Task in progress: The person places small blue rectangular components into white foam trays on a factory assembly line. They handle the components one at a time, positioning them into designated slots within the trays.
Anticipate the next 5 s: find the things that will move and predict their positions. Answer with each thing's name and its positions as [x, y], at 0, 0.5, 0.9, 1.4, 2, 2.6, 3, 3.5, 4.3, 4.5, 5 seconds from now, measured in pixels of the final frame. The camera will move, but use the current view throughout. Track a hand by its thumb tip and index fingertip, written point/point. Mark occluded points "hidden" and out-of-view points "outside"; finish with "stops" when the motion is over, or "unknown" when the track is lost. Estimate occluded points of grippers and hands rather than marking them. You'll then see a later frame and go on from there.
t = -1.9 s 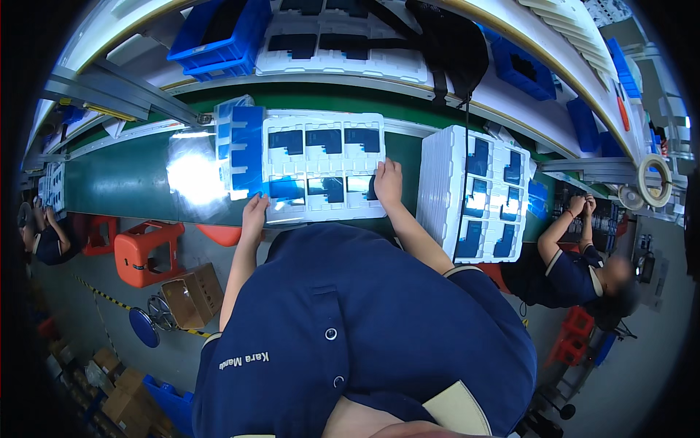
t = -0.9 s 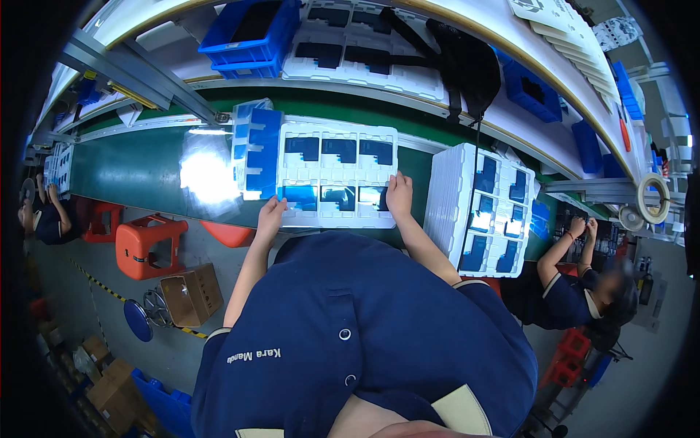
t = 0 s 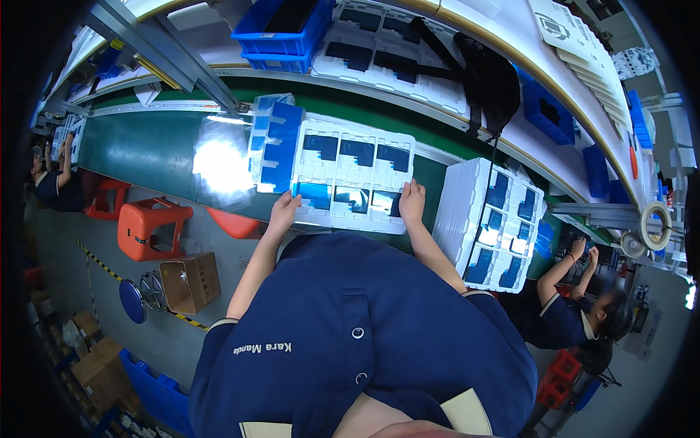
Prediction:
white six-slot tray of film-covered parts: [354, 176] [355, 177] [355, 177] [354, 177] [351, 175] [351, 173] [347, 172] [350, 172] [351, 176] [354, 181] [373, 186]
left hand: [299, 197]/[298, 207] [300, 197]/[299, 208] [299, 197]/[301, 207] [301, 197]/[303, 208] [299, 196]/[299, 207] [300, 189]/[297, 199] [295, 186]/[293, 195] [296, 184]/[295, 193] [296, 185]/[292, 194] [297, 189]/[292, 198] [303, 183]/[293, 192]
right hand: [407, 184]/[412, 179] [407, 184]/[411, 179] [407, 184]/[411, 178] [406, 185]/[412, 178] [401, 186]/[408, 178] [396, 193]/[405, 185] [394, 194]/[403, 186] [395, 195]/[403, 186] [403, 196]/[407, 190] [405, 202]/[410, 197] [420, 234]/[429, 225]

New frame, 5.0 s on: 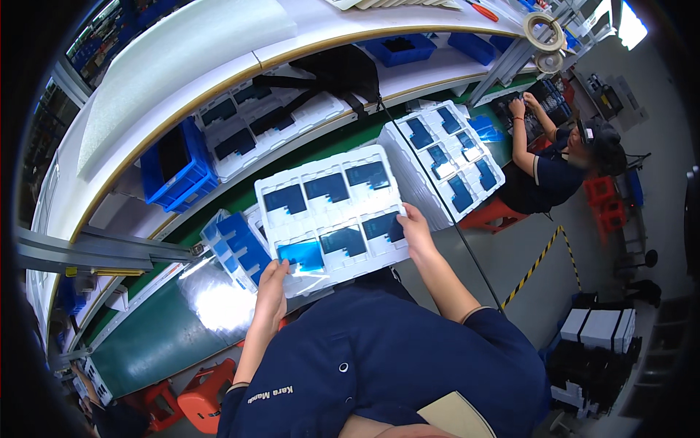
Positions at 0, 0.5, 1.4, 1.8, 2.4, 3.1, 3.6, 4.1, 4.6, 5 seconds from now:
white six-slot tray of film-covered parts: [334, 217] [376, 209] [314, 191] [328, 167] [322, 171] [326, 236] [334, 249] [325, 253] [348, 249] [418, 216]
blue protective film: [300, 257] [331, 240] [302, 272] [295, 244] [282, 246] [272, 291] [279, 284] [281, 281] [293, 270] [351, 220]
clear plastic backing sheet: [306, 285] [329, 270] [311, 296] [314, 270] [301, 271] [281, 321] [288, 324] [295, 321] [299, 312] [337, 268]
left hand: [286, 261]/[286, 273] [317, 242]/[314, 258] [279, 282]/[285, 291] [273, 256]/[283, 243] [261, 261]/[267, 247] [260, 300]/[269, 288] [263, 293]/[269, 280] [265, 289]/[266, 299] [275, 275]/[281, 271] [342, 220]/[347, 212]
right hand: [398, 216]/[397, 205] [436, 232]/[439, 218] [386, 174]/[380, 166] [383, 146]/[382, 141] [381, 161]/[377, 154] [385, 245]/[382, 233] [394, 273]/[396, 261] [378, 272]/[378, 261] [404, 281]/[407, 270] [456, 259]/[459, 249]

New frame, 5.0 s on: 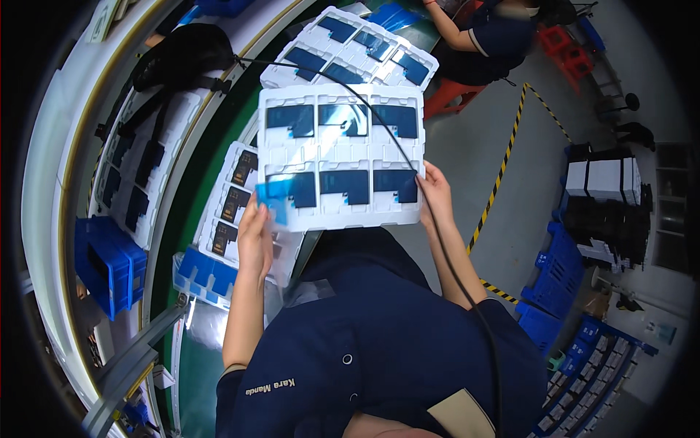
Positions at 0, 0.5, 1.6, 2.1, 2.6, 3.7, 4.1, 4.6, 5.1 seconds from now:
white six-slot tray of film-covered parts: [343, 155] [360, 68] [360, 61] [360, 61] [360, 63] [354, 64] stops
blue protective film: [275, 199] [275, 92] [261, 164] [269, 170] [291, 174] [290, 145] [282, 172] [300, 195] [270, 191]
clear plastic backing sheet: [288, 257] [292, 128] [278, 182] [285, 190] [299, 195] [299, 167] [293, 185] [322, 234] [277, 323]
left hand: [263, 208]/[268, 192] [259, 104]/[264, 111] [252, 170]/[259, 177] [260, 174]/[266, 180] [278, 180]/[284, 185] [291, 165]/[266, 146] [296, 186]/[260, 169] [320, 246]/[310, 230] [271, 331]/[262, 329]
right hand: [416, 176]/[416, 162] [416, 120]/[418, 119] [400, 61]/[414, 50] [399, 58]/[412, 50] [402, 54]/[411, 53] [333, 165]/[325, 135] [308, 164]/[296, 160] [297, 176]/[293, 177] [292, 188]/[283, 185]

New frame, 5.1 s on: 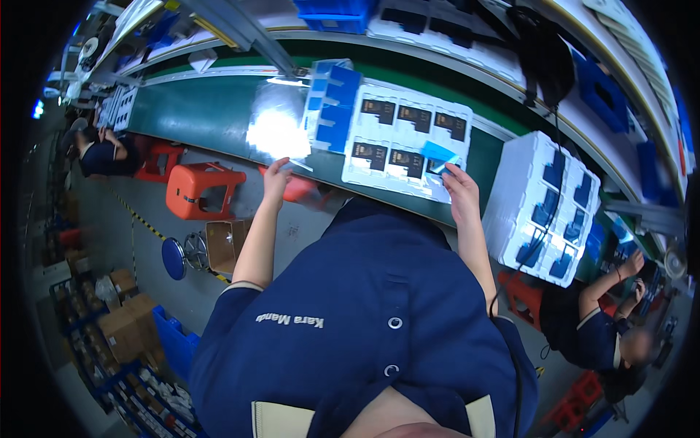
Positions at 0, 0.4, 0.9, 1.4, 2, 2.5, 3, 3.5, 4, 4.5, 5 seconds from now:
blue protective film: [439, 154] [408, 164] [381, 158] [376, 157] [373, 157] stops
clear plastic backing sheet: [300, 175] [283, 135] [283, 124] stops
clear sheet with blue films: [337, 109] [337, 109] [337, 109] [337, 109] [337, 109] [337, 109] [340, 110] [342, 110] [358, 110] [365, 143] [395, 168]
left hand: [291, 170]/[290, 160] [270, 124]/[267, 113] [304, 136]/[306, 123] [354, 163]/[354, 139] [353, 166]/[354, 147] [354, 167]/[362, 154] [331, 133]/[323, 128] [323, 126]/[321, 132] [343, 130]/[345, 131] [359, 174]/[346, 139] [386, 174]/[386, 165]
right hand: [446, 176]/[446, 166] [420, 174]/[421, 168] [394, 163]/[399, 154] [388, 160]/[393, 155] unknown

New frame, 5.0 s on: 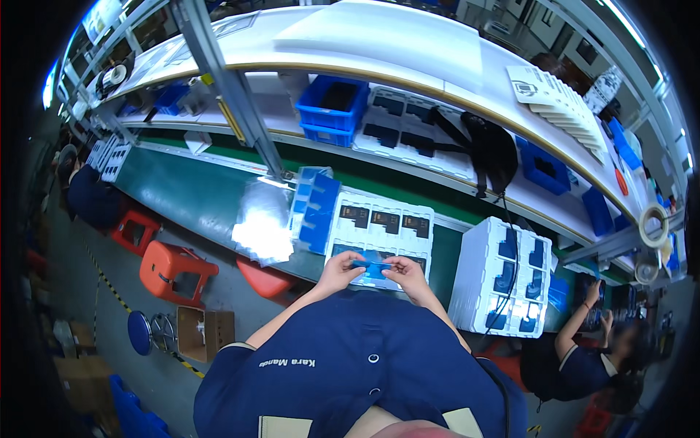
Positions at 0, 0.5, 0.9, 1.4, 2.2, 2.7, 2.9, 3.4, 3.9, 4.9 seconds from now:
clear sheet with blue films: [371, 266] [348, 266] [319, 271] [306, 264] [312, 265] [338, 276] [337, 272] [350, 273] [366, 284] [316, 273]
blue protective film: hidden [361, 276] [383, 252] [380, 263] stops
blue protective film: hidden hidden hidden hidden hidden hidden hidden [358, 277] [373, 284] [413, 264]
left hand: [363, 271]/[363, 264] [350, 280]/[340, 289] [314, 274]/[317, 281] [300, 270]/[307, 277] [310, 274]/[313, 275] [328, 288]/[326, 258] [331, 284]/[323, 257] [345, 285]/[342, 268] [357, 284]/[358, 278] [301, 267]/[308, 276]
right hand: [383, 273]/[382, 265] [376, 279]/[376, 273] [394, 255]/[396, 250] [390, 264]/[395, 258] [391, 264]/[394, 259] [358, 282]/[358, 259] [358, 286]/[353, 268] [369, 284]/[368, 271] [380, 285]/[382, 280] [422, 268]/[425, 263]

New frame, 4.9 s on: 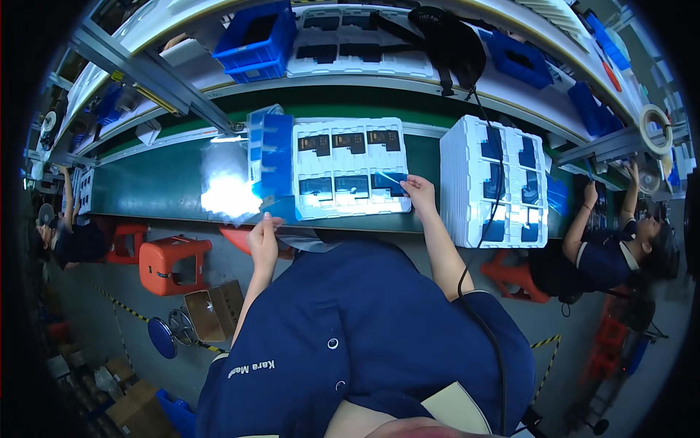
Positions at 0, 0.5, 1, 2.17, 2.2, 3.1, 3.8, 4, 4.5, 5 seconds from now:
clear sheet with blue films: [285, 216] [282, 217] [284, 213] [315, 196] [315, 193] [300, 185] [288, 171] [281, 174] [263, 181] [268, 176]
blue protective film: hidden hidden hidden [322, 200] [323, 198] [317, 159] [295, 164] [309, 148] [324, 151] [322, 151]
left hand: [268, 214]/[279, 221] [269, 218]/[280, 224] [274, 215]/[285, 221] [309, 205]/[302, 185] [310, 203]/[304, 185] [290, 187]/[287, 191] [271, 177]/[270, 175] [268, 180]/[266, 181] [254, 187]/[255, 188] [258, 184]/[259, 185]
right hand: [401, 183]/[404, 176] [400, 184]/[404, 178] [399, 184]/[404, 179] [333, 201]/[327, 189] [333, 198]/[327, 187] [327, 154]/[325, 152] [311, 159]/[307, 155] [324, 145]/[323, 141] [336, 150]/[339, 143] [334, 151]/[337, 145]

